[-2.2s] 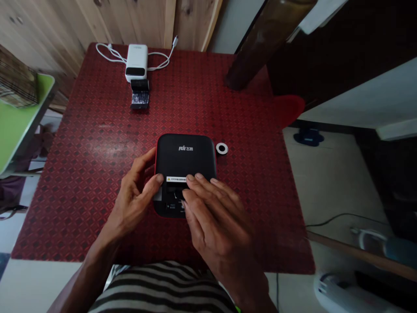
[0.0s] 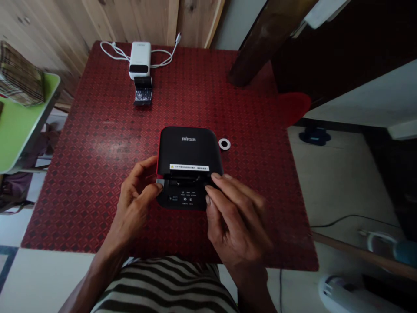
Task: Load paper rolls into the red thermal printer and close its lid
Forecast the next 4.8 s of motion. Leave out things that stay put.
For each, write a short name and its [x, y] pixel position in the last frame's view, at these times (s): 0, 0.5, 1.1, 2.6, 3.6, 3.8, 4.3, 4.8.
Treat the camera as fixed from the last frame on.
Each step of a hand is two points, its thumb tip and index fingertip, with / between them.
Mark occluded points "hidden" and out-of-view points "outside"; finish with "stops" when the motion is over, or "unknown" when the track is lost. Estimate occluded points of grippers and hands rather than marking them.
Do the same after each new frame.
red and black thermal printer: [189, 170] [187, 164] [184, 162] [190, 161] [192, 164] stops
black paper roll with white end: hidden [183, 164] [180, 164] [262, 182] [221, 197] [221, 199] [224, 201] [224, 201]
right hand: [209, 194]/[203, 187] [219, 186]/[210, 179] [185, 167]/[175, 165] [251, 189]/[255, 179] [218, 202]/[216, 192] [217, 204]/[216, 188] [219, 157]/[224, 139] [218, 147]/[214, 139]

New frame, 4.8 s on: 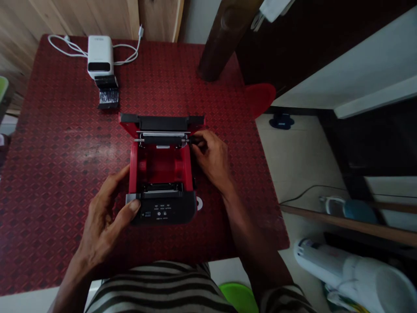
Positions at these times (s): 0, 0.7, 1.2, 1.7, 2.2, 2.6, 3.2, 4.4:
red and black thermal printer: [162, 172] [163, 175] [162, 174] [158, 174] [158, 174] [158, 174] [158, 174] [154, 184]
black paper roll with white end: [198, 142] [215, 129] [194, 166] [153, 191] [166, 183] [161, 168] [158, 163] [157, 180]
right hand: [192, 146]/[188, 139] [196, 129]/[201, 131] [196, 188]/[196, 166] [156, 221]/[158, 193] [175, 187]/[165, 178] [168, 171]/[160, 170] [169, 166]/[155, 160] [170, 205]/[156, 205]

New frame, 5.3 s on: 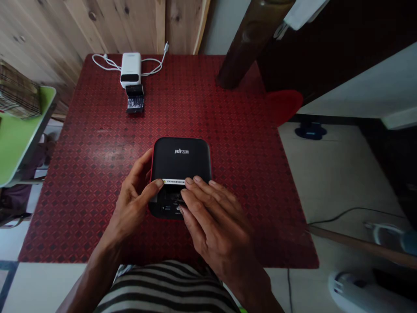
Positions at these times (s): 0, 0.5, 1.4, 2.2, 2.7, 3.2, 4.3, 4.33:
black paper roll with white end: [177, 175] [177, 175] [177, 175] [177, 175] [177, 175] [177, 175] [171, 161] [171, 161]
left hand: [165, 177]/[158, 149] [157, 197]/[152, 167] [158, 195]/[153, 167] [155, 193]/[153, 169] [154, 193]/[154, 170] [154, 193]/[153, 169] [147, 191]/[153, 167] [148, 191]/[153, 168]
right hand: [186, 201]/[179, 192] [203, 206]/[198, 194] [213, 204]/[207, 196] [212, 203]/[206, 196] [212, 204]/[205, 197] [199, 179]/[185, 177] [181, 162]/[168, 156] [181, 162]/[168, 157]

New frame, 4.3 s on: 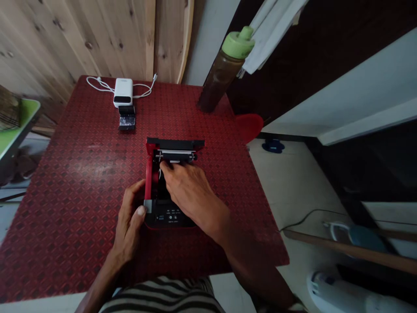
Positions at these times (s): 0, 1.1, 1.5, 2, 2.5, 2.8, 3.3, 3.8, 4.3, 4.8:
black paper roll with white end: hidden [202, 211] [202, 211] [221, 212] [184, 196] [169, 178] [181, 193] [167, 181] stops
black paper roll with white end: [164, 174] [202, 161] stops
right hand: [172, 175]/[160, 170] [194, 166]/[197, 156] [205, 212]/[205, 196] [204, 215]/[208, 205] [183, 206]/[179, 192] [178, 183]/[166, 178] [180, 201]/[166, 184] [180, 185]/[167, 188] [180, 183]/[169, 180] [174, 178]/[166, 177]

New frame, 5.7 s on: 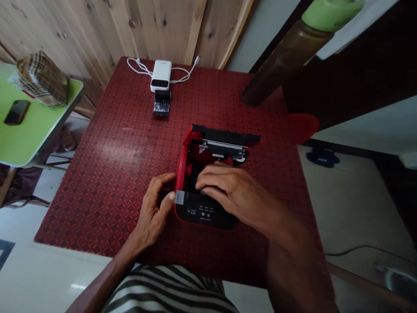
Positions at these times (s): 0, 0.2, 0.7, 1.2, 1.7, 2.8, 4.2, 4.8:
black paper roll with white end: [197, 172] [202, 175] [208, 184] hidden hidden hidden [197, 169] [200, 168]
left hand: [174, 190]/[177, 178] [170, 182]/[174, 170] [196, 135]/[201, 139] [186, 182]/[180, 156] [186, 182]/[181, 159] [180, 192]/[180, 170] [178, 198]/[179, 172] [179, 195]/[179, 171]
right hand: [202, 182]/[196, 195] [211, 178]/[206, 191] [214, 210]/[202, 207] [213, 208]/[205, 208] [215, 209]/[209, 204] [237, 216]/[232, 207] [207, 163]/[194, 163] [206, 169]/[197, 172]

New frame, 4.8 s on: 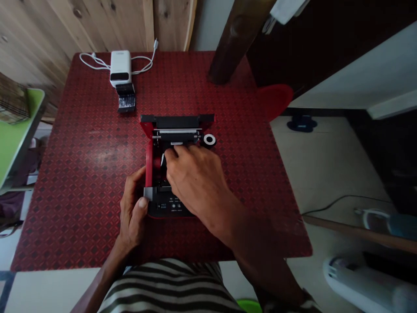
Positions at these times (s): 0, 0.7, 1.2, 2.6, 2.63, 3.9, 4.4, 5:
black paper roll with white end: [165, 161] [222, 189] stops
black paper roll with white end: [208, 141] [208, 141] [208, 141] [190, 170] [187, 169] [171, 163] [172, 170] [172, 170]
right hand: [173, 161]/[168, 165] [220, 195]/[218, 187] [252, 190]/[249, 192] [189, 181]/[186, 167] [188, 178]/[184, 166] [177, 162]/[169, 163] [165, 177]/[158, 187] [173, 204]/[158, 203]

